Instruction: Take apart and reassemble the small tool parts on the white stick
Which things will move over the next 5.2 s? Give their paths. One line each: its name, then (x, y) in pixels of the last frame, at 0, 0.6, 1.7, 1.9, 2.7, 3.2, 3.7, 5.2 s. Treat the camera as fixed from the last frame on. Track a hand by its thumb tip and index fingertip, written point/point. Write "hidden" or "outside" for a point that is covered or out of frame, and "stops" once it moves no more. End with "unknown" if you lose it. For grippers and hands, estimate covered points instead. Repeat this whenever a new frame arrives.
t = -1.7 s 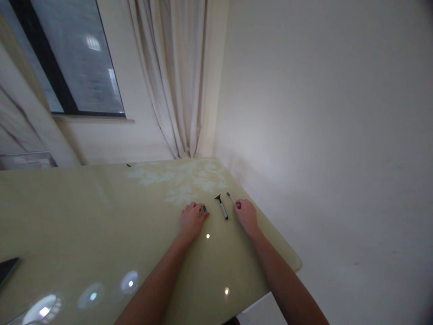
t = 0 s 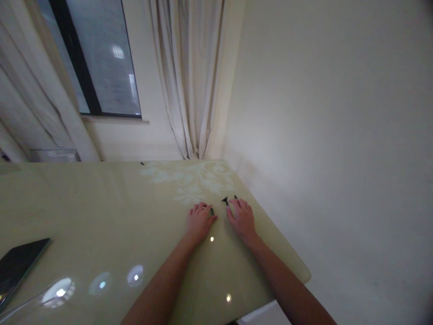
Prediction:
black and silver razor handle: (227, 204) (228, 207) (172, 214) (170, 218) (170, 218) (170, 218) (170, 218) (193, 224)
white toothbrush with dark bristles: (236, 198) (236, 198) (236, 198) (236, 198) (191, 214) (181, 223) (191, 228) (191, 228)
small green razor cartridge: (212, 211) (201, 208) (158, 213) (157, 213) hidden hidden hidden (154, 220)
small green razor cartridge: (225, 199) (224, 197) (170, 203) (167, 204) (167, 204) (167, 204) (167, 204) (188, 227)
left hand: (215, 216)/(212, 207) (201, 211)/(202, 207) (159, 214)/(158, 209) (158, 214)/(158, 209) (177, 224)/(175, 215) (176, 223)/(174, 215) (164, 212)/(156, 226) (190, 230)/(189, 216)
right hand: (228, 208)/(229, 202) (226, 208)/(228, 203) (172, 215)/(172, 210) (179, 210)/(181, 206) (196, 212)/(194, 209) (183, 216)/(188, 208) (210, 206)/(210, 212) (193, 223)/(201, 232)

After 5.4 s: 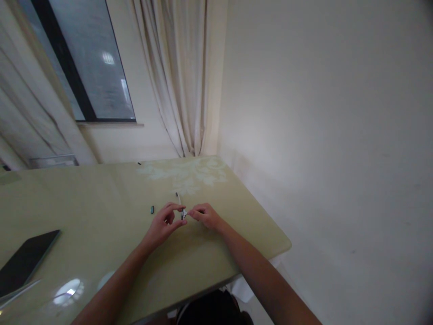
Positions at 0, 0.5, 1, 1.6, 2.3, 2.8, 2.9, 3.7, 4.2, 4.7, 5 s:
black and silver razor handle: (189, 213) (188, 214) (187, 213) (210, 191) (222, 188) (202, 194) (199, 199) (197, 202) (200, 204) (196, 215) (200, 209)
small green razor cartridge: (152, 209) (152, 209) (152, 209) (152, 209) (152, 209) (152, 209) (152, 209) (188, 207) (185, 206) (182, 203) (180, 201)
small green razor cartridge: (183, 214) (182, 215) (182, 213) (193, 209) (215, 197) stops
left hand: (186, 219)/(184, 209) (184, 220)/(183, 210) (184, 218)/(183, 208) (195, 214)/(194, 204) (212, 201)/(211, 197) (155, 210)/(151, 203) (154, 213)/(151, 206) (192, 209)/(191, 201) (186, 202)/(189, 209) (191, 208)/(194, 210) (184, 203)/(186, 196)
right hand: (188, 212)/(198, 219) (187, 213)/(198, 220) (187, 211)/(198, 219) (213, 185)/(207, 200) (226, 183)/(218, 196) (203, 191)/(200, 203) (200, 195)/(198, 206) (193, 207)/(188, 211) (191, 207)/(191, 208) (190, 213)/(188, 207) (191, 210)/(192, 200)

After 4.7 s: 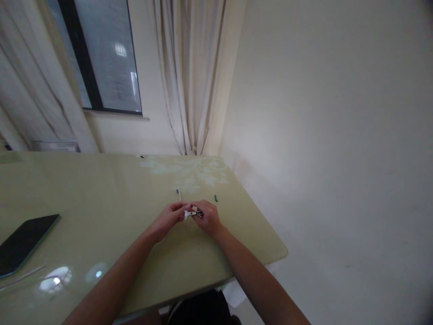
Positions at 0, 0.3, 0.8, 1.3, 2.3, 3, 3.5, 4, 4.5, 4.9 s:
black and silver razor handle: (195, 214) (200, 208) (200, 203) (196, 204) (197, 208) (197, 207) (197, 207) (197, 206) (197, 208) (192, 206)
left hand: (191, 206)/(193, 209) (184, 201)/(187, 194) (184, 204)/(187, 193) (186, 204)/(188, 193) (187, 208)/(189, 197) stops
right hand: (189, 211)/(187, 205) (191, 208)/(192, 198) (192, 204)/(195, 203) (190, 206)/(188, 207) (190, 210)/(186, 208) (190, 208)/(188, 209) (190, 210)/(187, 211) (189, 210)/(186, 208) (189, 211)/(186, 208) (192, 206)/(188, 217)

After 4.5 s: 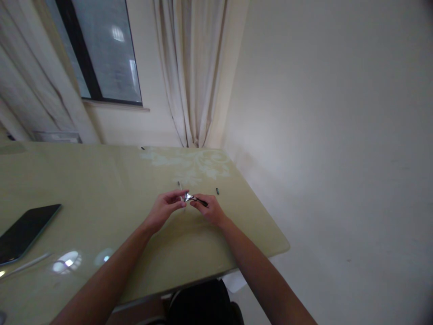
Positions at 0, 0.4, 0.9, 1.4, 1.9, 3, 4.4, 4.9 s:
right hand: (190, 203)/(187, 201) (193, 199)/(189, 209) (195, 199)/(192, 213) (194, 201)/(196, 213) (198, 196)/(198, 209) (192, 202)/(198, 213) stops

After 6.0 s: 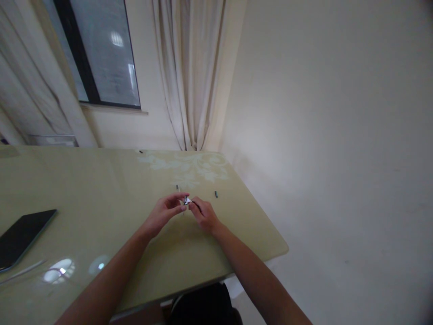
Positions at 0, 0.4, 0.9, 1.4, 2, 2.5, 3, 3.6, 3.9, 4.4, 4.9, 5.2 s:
black and silver razor handle: (194, 204) (196, 205) (196, 205) (195, 204) (200, 194) (223, 191) (224, 193) (225, 196) stops
white toothbrush with dark bristles: (179, 190) (179, 190) (179, 190) (179, 190) (179, 190) (177, 196) (184, 187) (239, 180) (220, 182) (201, 188) (203, 191) (200, 192)
small green razor cartridge: (185, 200) (186, 202) (186, 201) (184, 202) (190, 188) (220, 184) stops
small green razor cartridge: (216, 194) (216, 194) (216, 194) (216, 194) (216, 194) (216, 194) (216, 194) (213, 193) (203, 193) (195, 200) (196, 203) (196, 204)
left hand: (187, 206)/(189, 195) (188, 208)/(189, 197) (187, 206)/(187, 197) (188, 208)/(187, 198) (185, 202)/(184, 193) (179, 207)/(179, 208) (180, 200)/(177, 206) (215, 198)/(213, 192) (205, 195)/(202, 192) (199, 200)/(192, 197) (200, 205)/(195, 201) (200, 208)/(199, 199)
right hand: (189, 204)/(190, 210) (191, 204)/(192, 210) (190, 204)/(190, 210) (189, 205)/(188, 210) (198, 195)/(199, 191) (223, 190)/(222, 194) (217, 183)/(213, 190) (232, 181)/(227, 187) (212, 188)/(212, 193) (196, 196)/(198, 203) (197, 198)/(197, 203) (193, 200)/(193, 203)

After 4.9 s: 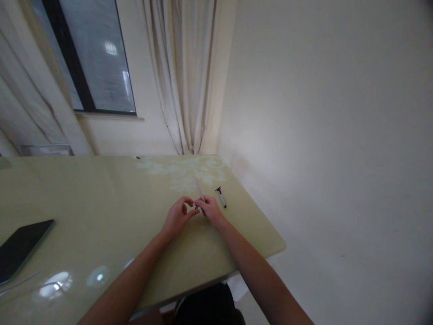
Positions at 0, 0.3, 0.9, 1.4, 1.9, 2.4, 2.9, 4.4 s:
white toothbrush with dark bristles: (201, 193) (198, 195) (195, 202) (195, 197) (195, 202) stops
small green razor cartridge: (195, 206) (195, 207) (185, 198) (183, 196) stops
left hand: (198, 208)/(194, 204) (199, 211)/(198, 202) (187, 200)/(184, 194) (185, 199)/(182, 193) stops

